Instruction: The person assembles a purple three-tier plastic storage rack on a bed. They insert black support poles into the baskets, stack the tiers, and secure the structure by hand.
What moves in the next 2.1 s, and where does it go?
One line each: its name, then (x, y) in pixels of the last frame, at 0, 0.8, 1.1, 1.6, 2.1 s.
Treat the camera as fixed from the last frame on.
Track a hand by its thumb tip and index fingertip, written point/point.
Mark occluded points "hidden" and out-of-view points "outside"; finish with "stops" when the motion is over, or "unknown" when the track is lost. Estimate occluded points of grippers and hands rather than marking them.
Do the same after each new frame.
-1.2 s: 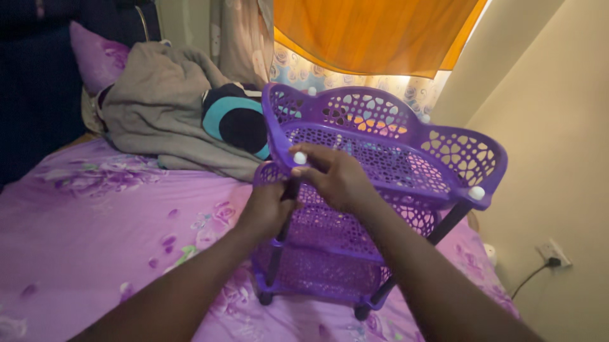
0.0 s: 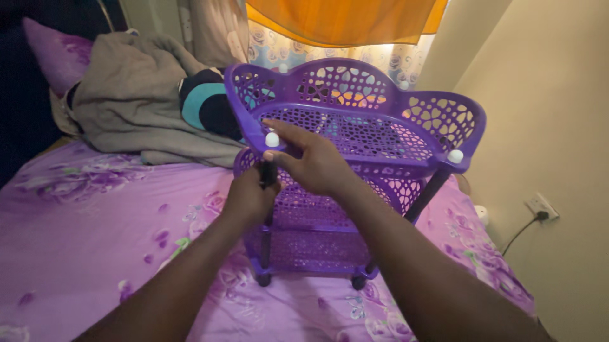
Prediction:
purple three-tier plastic storage rack: (335, 176) (350, 170) (341, 164) stops
left hand: (278, 184)/(271, 174) (461, 130)/(458, 122) (464, 170)/(478, 137) (441, 169)/(464, 142) (437, 178)/(458, 148)
right hand: (268, 159)/(268, 123) (523, 178)/(506, 180) (412, 188)/(409, 198) (402, 181)/(403, 185) (406, 184)/(409, 184)

